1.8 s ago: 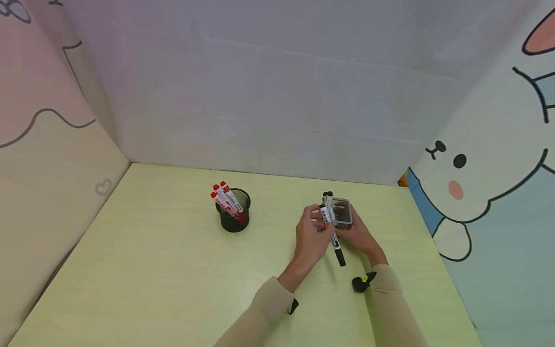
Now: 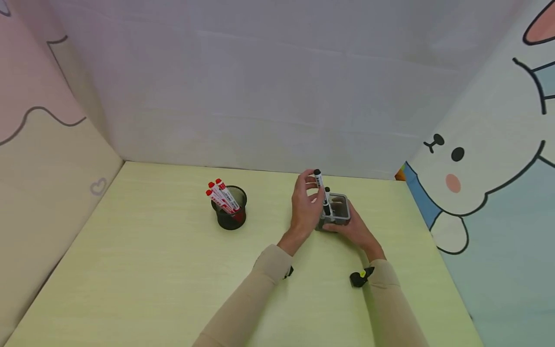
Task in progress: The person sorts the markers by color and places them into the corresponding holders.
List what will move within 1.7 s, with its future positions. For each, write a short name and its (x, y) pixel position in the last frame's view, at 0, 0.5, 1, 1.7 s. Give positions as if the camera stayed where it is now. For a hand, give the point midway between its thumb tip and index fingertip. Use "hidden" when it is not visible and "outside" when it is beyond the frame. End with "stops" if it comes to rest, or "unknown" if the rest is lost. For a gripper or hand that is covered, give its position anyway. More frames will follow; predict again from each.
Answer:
black-capped white marker: (323, 194) (325, 201) (325, 205) (325, 208)
left hand: (318, 179) (322, 190) (322, 195) (322, 200)

